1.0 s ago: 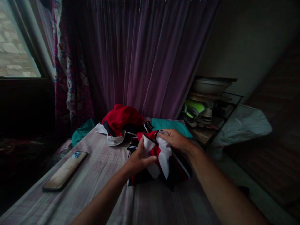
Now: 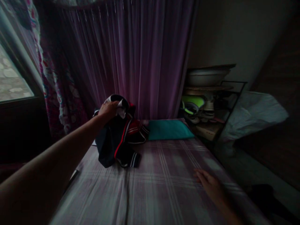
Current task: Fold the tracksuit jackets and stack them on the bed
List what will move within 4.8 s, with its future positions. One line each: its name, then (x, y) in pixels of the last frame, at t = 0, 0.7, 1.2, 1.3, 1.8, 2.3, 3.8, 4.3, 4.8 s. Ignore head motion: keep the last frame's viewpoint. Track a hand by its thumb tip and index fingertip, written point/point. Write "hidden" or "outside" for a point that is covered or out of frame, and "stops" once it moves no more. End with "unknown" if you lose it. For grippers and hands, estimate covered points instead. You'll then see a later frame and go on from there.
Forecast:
teal tracksuit garment: (170, 130) (170, 130) (169, 129) (172, 133) (175, 162) (179, 182) (164, 150) (153, 128) (114, 131)
right hand: (197, 171)/(193, 172) (169, 141)/(165, 135) (171, 135)/(170, 137) (173, 141)/(171, 142) (170, 142)/(170, 136) (169, 166)/(174, 170) (180, 144)/(178, 143) (145, 70)/(150, 69) (123, 144)/(120, 137)

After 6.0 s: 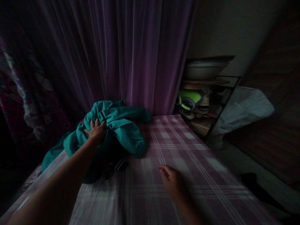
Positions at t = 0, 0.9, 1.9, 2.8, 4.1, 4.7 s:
teal tracksuit garment: (112, 126) (107, 125) (110, 129) (110, 129) (111, 128) (118, 149)
left hand: (107, 128)/(105, 121) (120, 119)/(121, 122) (93, 205)/(95, 188) (86, 215)/(94, 200) (70, 166)/(75, 164) outside
right hand: (162, 170)/(156, 169) (161, 169)/(155, 168) (162, 173)/(158, 172) (185, 219)/(178, 215) (183, 217)/(175, 214) outside/(146, 217)

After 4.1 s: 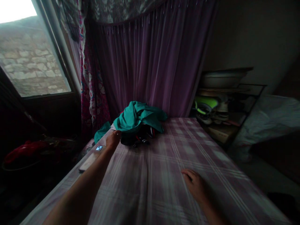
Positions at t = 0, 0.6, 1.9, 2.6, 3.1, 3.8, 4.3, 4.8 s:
navy, red and white tracksuit jacket: (136, 137) (136, 137) (136, 137) (136, 137) (136, 128) (138, 123) (139, 122) (135, 122)
teal tracksuit garment: (139, 118) (147, 127) (174, 151) (179, 169) (168, 163) (169, 167) (167, 162) (170, 163)
left hand: (120, 132)/(121, 133) (153, 159)/(156, 159) (139, 140)/(137, 129) (148, 155)/(150, 150) (135, 134)/(139, 125) (140, 133)/(140, 125) (155, 135)/(159, 132) (152, 130)/(153, 128)
right hand: (185, 174)/(180, 173) (161, 166)/(162, 149) (208, 140)/(207, 145) (183, 162)/(178, 161) (183, 160)/(178, 157) (183, 159)/(177, 154) stops

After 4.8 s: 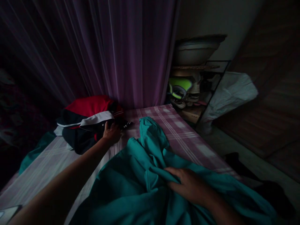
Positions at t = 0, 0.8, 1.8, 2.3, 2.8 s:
navy, red and white tracksuit jacket: (91, 129) (49, 131) stops
teal tracksuit garment: (150, 184) outside hidden (123, 167) (125, 163)
left hand: (121, 134)/(123, 131) outside/(92, 176) unknown
right hand: (170, 184)/(158, 174) outside/(129, 206) unknown

